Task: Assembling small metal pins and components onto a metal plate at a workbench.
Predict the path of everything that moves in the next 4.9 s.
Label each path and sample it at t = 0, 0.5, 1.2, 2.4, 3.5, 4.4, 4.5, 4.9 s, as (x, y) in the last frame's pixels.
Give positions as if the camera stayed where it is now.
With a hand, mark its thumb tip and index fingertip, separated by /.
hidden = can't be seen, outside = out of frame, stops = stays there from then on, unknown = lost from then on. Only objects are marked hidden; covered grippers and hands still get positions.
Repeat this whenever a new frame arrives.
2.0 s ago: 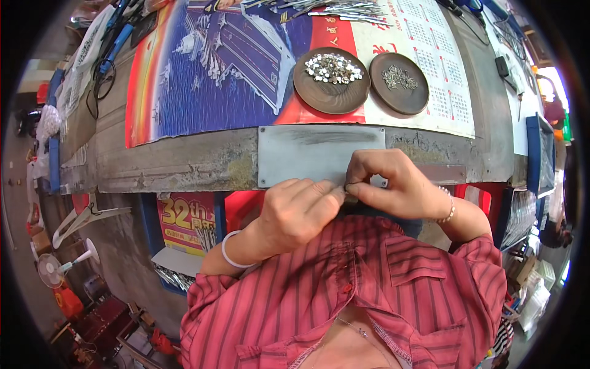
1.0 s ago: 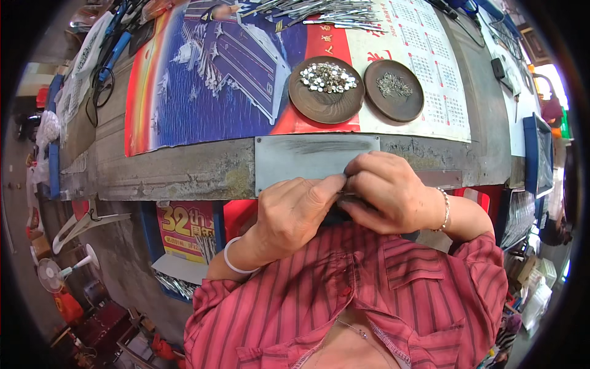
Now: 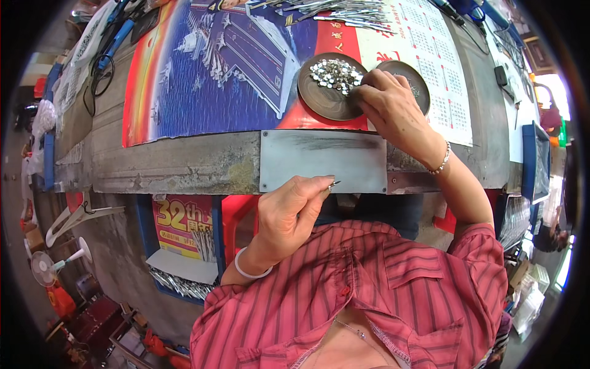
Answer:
slim pointed metal piece: (334, 184) (335, 183) (335, 181) (322, 179) (370, 183) (366, 181) (366, 181) (377, 183)
left hand: (322, 191)/(327, 179) (322, 190)/(328, 178) (322, 188)/(328, 175) (311, 187)/(316, 174) (363, 202)/(371, 180) (360, 202)/(367, 182) (360, 202)/(368, 182) (367, 209)/(375, 190)
right hand: (367, 103)/(363, 97) (365, 104)/(361, 98) (360, 101)/(354, 93) (360, 124)/(354, 116) (369, 195)/(381, 190) (369, 190)/(380, 181) (368, 189)/(380, 180) (369, 190)/(381, 190)

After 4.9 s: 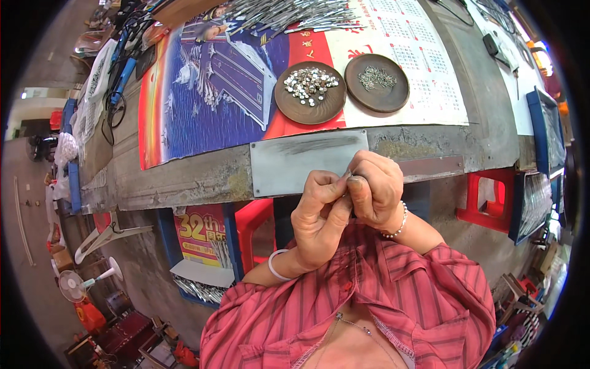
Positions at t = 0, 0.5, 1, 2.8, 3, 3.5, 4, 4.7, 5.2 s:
slim pointed metal piece: (349, 175) (345, 173) (342, 179) (334, 142) (335, 147) (339, 162) (344, 192) (346, 183) (347, 183)
left hand: (345, 202)/(346, 182) (343, 193)/(338, 177) (337, 199)/(332, 182) (316, 153)/(327, 141) (312, 162)/(325, 149) (328, 169)/(338, 146) (331, 191)/(347, 177) (333, 182)/(348, 171) (347, 194)/(348, 178)
right hand: (338, 182)/(354, 181) (348, 161)/(376, 120) (340, 176)/(372, 131) (397, 149)/(405, 149) (396, 153)/(404, 153) (359, 151)/(359, 150) (356, 165)/(356, 166) (354, 157)/(354, 162) (345, 173)/(354, 184)

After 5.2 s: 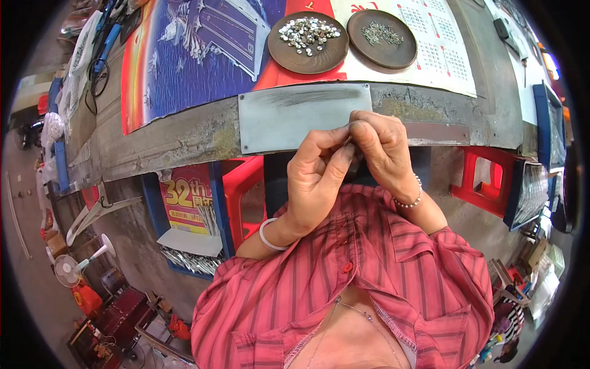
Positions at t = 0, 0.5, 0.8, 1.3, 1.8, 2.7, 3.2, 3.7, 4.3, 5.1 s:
slim pointed metal piece: (349, 138) (340, 140) (336, 145) (341, 145) (343, 135) (346, 98) (311, 105) (334, 99) (329, 121) hidden
small round silver nut: (344, 127) (339, 129) (337, 130) (340, 131) hidden hidden hidden hidden (333, 114) hidden
left hand: (349, 152)/(351, 133) (338, 145)/(341, 127) (322, 141)/(341, 132) (328, 140)/(345, 136) (331, 134)/(347, 127) (324, 104)/(342, 90) (283, 114)/(304, 106) (309, 110)/(329, 100) (320, 128)/(327, 104) (336, 148)/(336, 125)
right hand: (348, 125)/(356, 141) (344, 123)/(351, 134) (352, 111)/(350, 116) (347, 118)/(351, 123) (351, 112)/(351, 118) (424, 114)/(419, 126) (405, 118)/(414, 125) (401, 119)/(411, 125) (337, 130)/(344, 121) (369, 110)/(361, 108)

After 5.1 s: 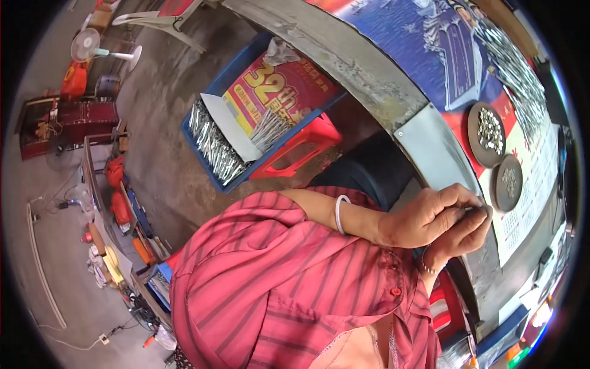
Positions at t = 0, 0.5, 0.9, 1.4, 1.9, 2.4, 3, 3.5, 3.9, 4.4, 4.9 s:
slim pointed metal piece: hidden hidden hidden (463, 209) (465, 212) (466, 215) (470, 209) (471, 215) (462, 215) (458, 209) (453, 203)
small round silver nut: hidden hidden hidden hidden hidden hidden hidden (473, 216) (466, 215) (463, 208) (460, 202)
left hand: (460, 210)/(476, 202) (458, 208)/(473, 202) (456, 218)/(475, 210) (445, 213)/(460, 201) (448, 220)/(463, 208) (451, 219)/(463, 204) (459, 220)/(473, 202) (458, 223)/(474, 205) (453, 221)/(467, 206) (447, 211)/(463, 199) (452, 214)/(469, 202)
right hand: (481, 211)/(472, 202) (479, 210)/(472, 206) (475, 220)/(470, 215) (458, 205)/(465, 214) (465, 213)/(467, 221) (463, 209)/(465, 216) (460, 213)/(465, 216) (468, 217)/(470, 219) (468, 215)/(462, 217) (450, 204)/(454, 204) (467, 213)/(465, 201)

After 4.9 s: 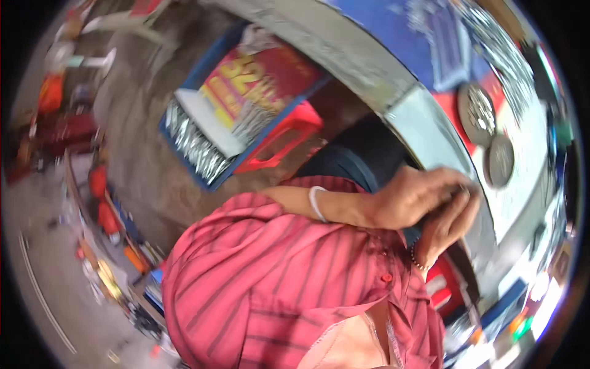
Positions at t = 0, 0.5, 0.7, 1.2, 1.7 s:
left hand: (450, 195)/(466, 182) (432, 185)/(448, 172) (433, 187)/(449, 173) (441, 193)/(459, 178) (255, 106)/(256, 102)
right hand: (463, 192)/(459, 181) (434, 182)/(444, 186) (443, 182)/(442, 184) (454, 192)/(450, 183) (432, 177)/(426, 170)

